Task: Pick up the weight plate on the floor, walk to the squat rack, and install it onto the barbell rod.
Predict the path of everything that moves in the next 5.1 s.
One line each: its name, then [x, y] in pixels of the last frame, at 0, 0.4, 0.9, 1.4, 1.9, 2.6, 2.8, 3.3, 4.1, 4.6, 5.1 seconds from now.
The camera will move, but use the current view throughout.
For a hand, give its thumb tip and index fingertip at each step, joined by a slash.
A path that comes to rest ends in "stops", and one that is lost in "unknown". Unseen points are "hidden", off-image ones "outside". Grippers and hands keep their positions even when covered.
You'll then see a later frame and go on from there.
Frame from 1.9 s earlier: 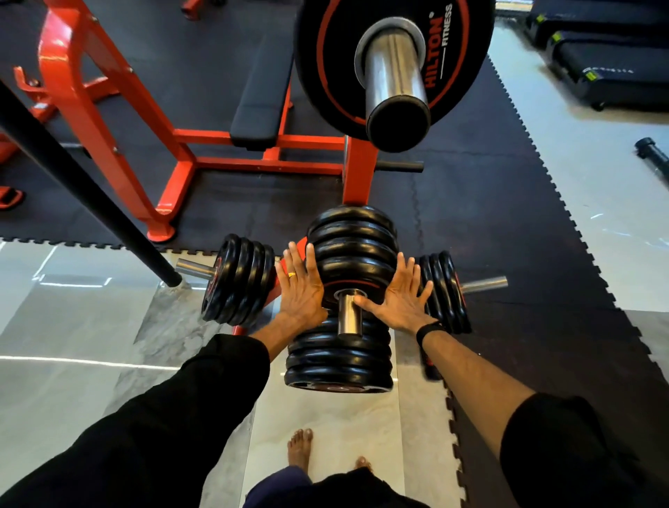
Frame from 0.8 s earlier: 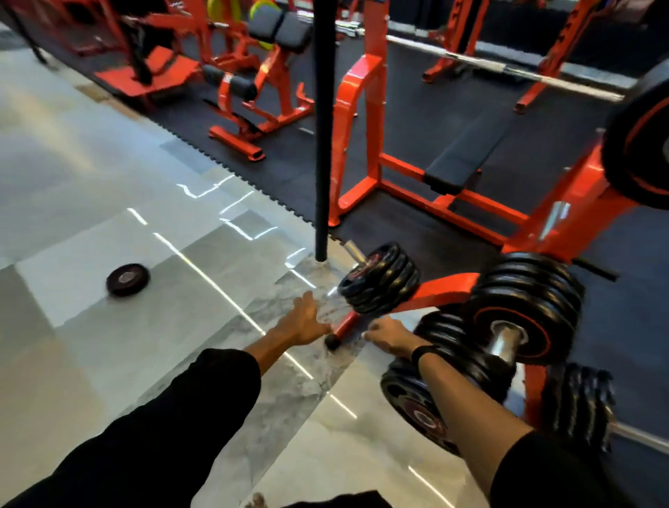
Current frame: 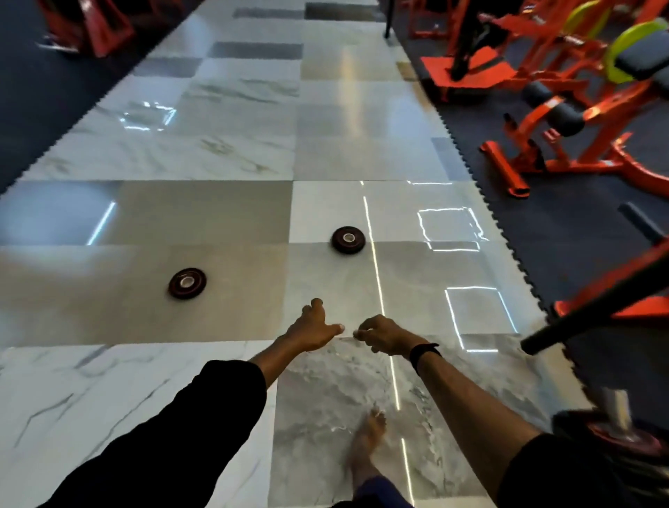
black weight plate with red ring: [348, 240] [348, 240] [348, 240] [348, 240] [348, 240] [348, 240] [349, 241] [351, 220] [353, 148] [357, 152] [372, 218]
left hand: [344, 321]/[318, 299] [342, 231]/[322, 223] [330, 195]/[316, 196] [341, 164]/[331, 168] [349, 153]/[339, 158] [348, 232]/[336, 230] [346, 242]/[334, 235] [350, 218]/[338, 214] [352, 146]/[352, 139] [357, 147]/[375, 132] [359, 188]/[424, 180]
right hand: [355, 329]/[361, 336] [368, 235]/[375, 244] [345, 198]/[355, 206] [367, 169]/[376, 178] [369, 151]/[373, 159] [353, 230]/[366, 231] [350, 241]/[363, 239] [353, 218]/[369, 220] [354, 145]/[376, 151] [360, 155]/[385, 166] [371, 223]/[381, 248]

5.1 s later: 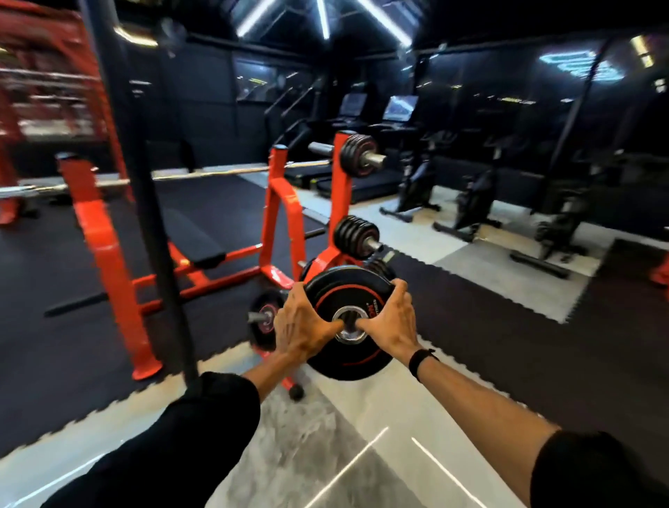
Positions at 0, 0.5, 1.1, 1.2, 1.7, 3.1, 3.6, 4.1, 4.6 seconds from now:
black weight plate with red ring: [349, 323] [390, 263] [413, 249] [416, 244] [403, 244] [383, 239] [381, 238] [374, 232] [375, 232]
left hand: [350, 319]/[310, 294] [390, 257]/[365, 240] [415, 244]/[391, 236] [416, 242]/[392, 235] [402, 241]/[379, 239] [382, 246]/[360, 241] [379, 247]/[364, 242] [378, 244]/[352, 233] [375, 253]/[353, 232]
right hand: [354, 322]/[389, 285] [396, 260]/[421, 238] [413, 246]/[427, 231] [416, 243]/[426, 229] [402, 243]/[405, 231] [382, 243]/[382, 232] [383, 245]/[384, 232] [379, 241]/[379, 226] [382, 242]/[377, 225]

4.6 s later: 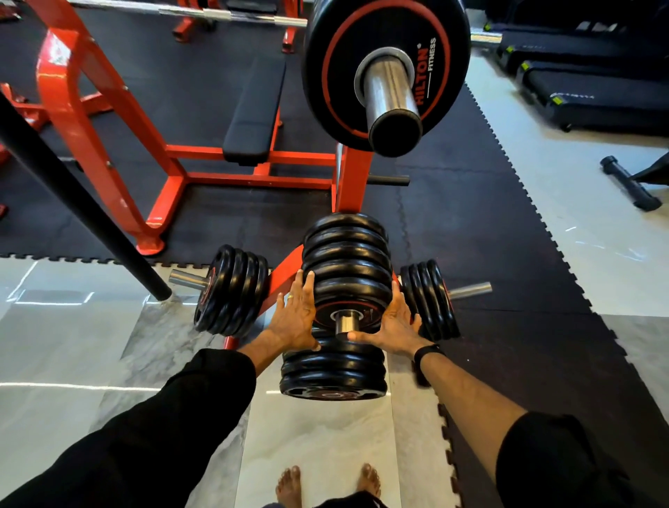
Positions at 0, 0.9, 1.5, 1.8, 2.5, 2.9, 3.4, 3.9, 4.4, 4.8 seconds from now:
left hand: [326, 345]/[310, 269] [254, 360]/[218, 325] outside outside unknown
right hand: [347, 337]/[395, 277] [250, 348]/[260, 290] outside outside unknown

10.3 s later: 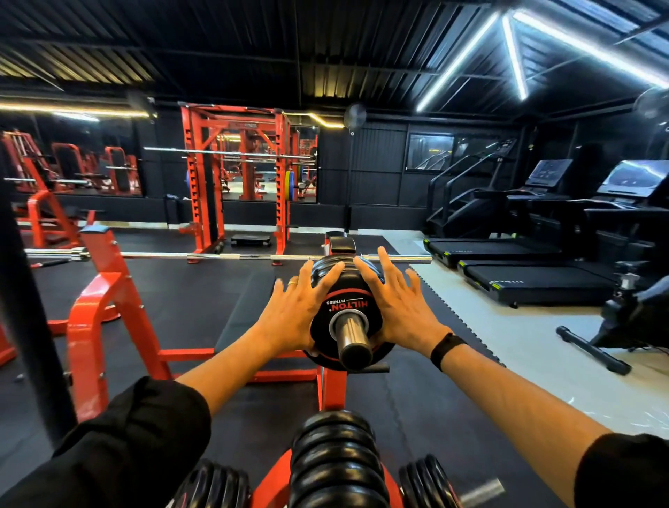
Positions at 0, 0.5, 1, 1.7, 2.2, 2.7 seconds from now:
left hand: [326, 350]/[339, 263] [321, 346]/[334, 271] [321, 342]/[330, 271] [322, 336]/[328, 273] [325, 331]/[328, 272] [327, 330]/[327, 271]

